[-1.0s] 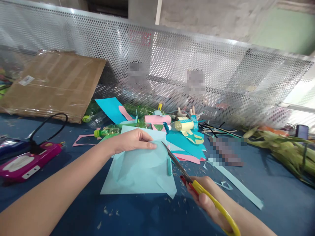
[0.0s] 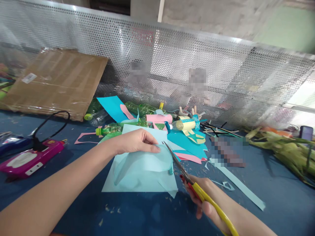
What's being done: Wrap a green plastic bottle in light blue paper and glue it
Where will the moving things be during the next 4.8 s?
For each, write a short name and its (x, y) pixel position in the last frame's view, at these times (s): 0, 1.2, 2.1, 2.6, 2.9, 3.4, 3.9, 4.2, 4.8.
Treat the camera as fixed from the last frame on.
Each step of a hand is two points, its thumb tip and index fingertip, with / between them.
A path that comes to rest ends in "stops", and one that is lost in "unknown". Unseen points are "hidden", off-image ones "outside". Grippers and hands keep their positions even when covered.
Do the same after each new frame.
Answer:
rounded light blue paper cutout: (142, 161) (142, 163) (143, 162) (138, 164) (138, 165) (138, 166) (138, 167) stops
left hand: (163, 153)/(154, 157) (158, 156)/(153, 159) (153, 154)/(150, 155) (155, 157)/(153, 160) (155, 158)/(153, 160) (156, 159)/(154, 161) (157, 160)/(155, 163) (157, 162)/(154, 164) (156, 163)/(152, 164)

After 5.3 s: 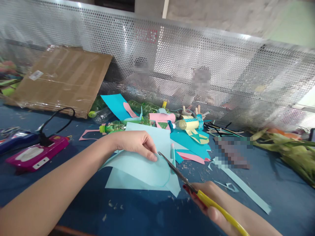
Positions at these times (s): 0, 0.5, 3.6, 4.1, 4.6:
scissors with yellow and red handles: (194, 190) (193, 193) hidden (219, 151) (205, 151)
rounded light blue paper cutout: (140, 168) (139, 171) (160, 176) (174, 163) (168, 149)
left hand: (157, 163)/(155, 163) (154, 167)/(151, 166) (174, 159)/(173, 155) (180, 162)/(169, 162) (171, 148)/(171, 139)
right hand: (208, 214)/(205, 210) (207, 220)/(203, 216) unknown

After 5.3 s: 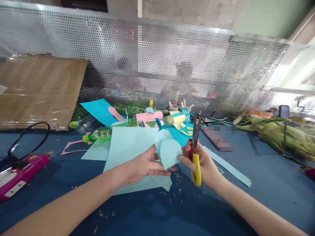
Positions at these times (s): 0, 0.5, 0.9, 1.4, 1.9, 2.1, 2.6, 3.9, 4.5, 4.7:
scissors with yellow and red handles: (195, 151) (190, 154) (200, 148) (202, 149) (201, 149) (198, 147) (191, 153) (191, 147) (191, 147) (194, 149)
rounded light blue paper cutout: (168, 149) (171, 154) (175, 163) (176, 164) (175, 165) (174, 162) (175, 151) (169, 144) (165, 149) (165, 148)
left hand: (172, 167)/(171, 145) (173, 162)/(177, 158) (178, 171)/(181, 173) (179, 170)/(179, 176) (179, 169)/(175, 180) (177, 165)/(173, 175) (177, 157)/(173, 165) (174, 159)/(169, 163) (165, 144)/(162, 155) (165, 150)/(160, 160)
right hand: (178, 156)/(187, 153) (175, 160)/(184, 155) (182, 152)/(191, 150) (185, 151)/(194, 151) (185, 150)/(193, 151) (182, 154)/(191, 151) (171, 166)/(175, 153) (177, 155)/(183, 152) (177, 154)/(185, 152) (181, 153)/(186, 156)

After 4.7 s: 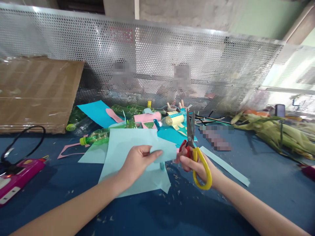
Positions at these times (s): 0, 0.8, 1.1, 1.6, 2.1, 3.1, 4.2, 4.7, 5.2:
scissors with yellow and red handles: (192, 149) (198, 145) (198, 145) (201, 141) (190, 165) (187, 174) (190, 174) stops
rounded light blue paper cutout: (163, 149) (165, 149) (169, 169) (159, 164) (143, 132) (149, 162) (151, 160) stops
left hand: (163, 151)/(158, 162) (154, 138)/(155, 141) (162, 150)/(157, 139) (162, 153)/(161, 152) (141, 125)/(142, 127) (155, 140)/(149, 141) (157, 143)/(161, 131) stops
right hand: (179, 154)/(184, 157) (182, 149)/(189, 149) (182, 153)/(190, 152) (196, 139)/(191, 146) (192, 177)/(184, 180) (187, 188)/(184, 188) (194, 192)/(182, 185) (194, 191)/(183, 187) (196, 192)/(189, 189)

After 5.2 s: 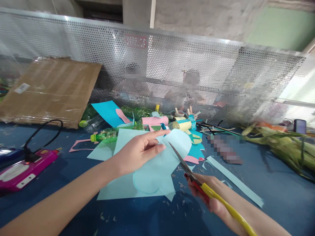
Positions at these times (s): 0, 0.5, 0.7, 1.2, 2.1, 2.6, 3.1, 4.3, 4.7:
scissors with yellow and red handles: (199, 184) (199, 184) (199, 184) (199, 184) (195, 190) (192, 192) (192, 192) (191, 192) (190, 189)
rounded light blue paper cutout: (160, 162) (158, 163) (158, 163) (157, 164) (154, 171) (153, 177) (153, 177) (155, 180) (154, 178)
left hand: (166, 146)/(170, 133) (166, 145)/(170, 133) (165, 146)/(169, 131) (165, 146)/(169, 129) (164, 164)/(171, 143) (162, 172)/(172, 147) (162, 172)/(172, 147) (164, 176)/(174, 146) (164, 175)/(173, 143)
right hand: (207, 203)/(196, 199) (208, 202)/(203, 201) (207, 201)/(206, 202) (209, 206)/(208, 203) (207, 216)/(202, 208) (201, 225)/(184, 198) (201, 219)/(185, 199) (201, 220)/(198, 211) (197, 211)/(200, 206)

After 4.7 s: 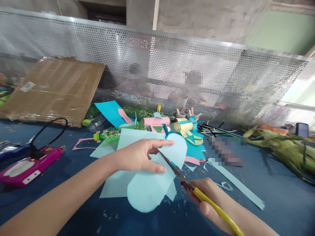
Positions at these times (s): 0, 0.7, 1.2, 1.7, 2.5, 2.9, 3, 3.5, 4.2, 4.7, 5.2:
scissors with yellow and red handles: (192, 188) (199, 190) (209, 171) (211, 174) stops
rounded light blue paper cutout: (157, 176) (153, 167) (156, 167) (169, 178) (126, 129) hidden hidden hidden hidden hidden hidden
small light blue half-oval paper piece: hidden (167, 144) (174, 149) (197, 168) (180, 138) (179, 140) stops
large light blue paper sheet: (130, 170) (130, 170) (130, 170) (130, 170) (130, 170) (130, 170) (137, 165) (141, 161) (148, 168) (149, 159) (157, 173)
teal pen: hidden (169, 163) (169, 163) (169, 163) (169, 163) (169, 163) (169, 163) (174, 157) (194, 147) stops
left hand: (167, 174)/(175, 143) (162, 165)/(165, 140) (165, 156)/(170, 145) (172, 161)/(175, 144) (136, 134)/(138, 126) (134, 133)/(137, 131) (134, 132)/(136, 134) (133, 130)/(136, 131) (140, 134)/(143, 134) (138, 128)/(140, 127) (144, 147)/(148, 146)
right hand: (200, 209)/(202, 206) (193, 212)/(206, 200) (202, 160)/(205, 161) (193, 164)/(187, 148) (182, 135)/(182, 130) (174, 151)/(173, 147) (164, 170)/(162, 161) (180, 169)/(176, 166) (197, 150)/(195, 148) (172, 178)/(163, 180) (176, 159)/(174, 152)

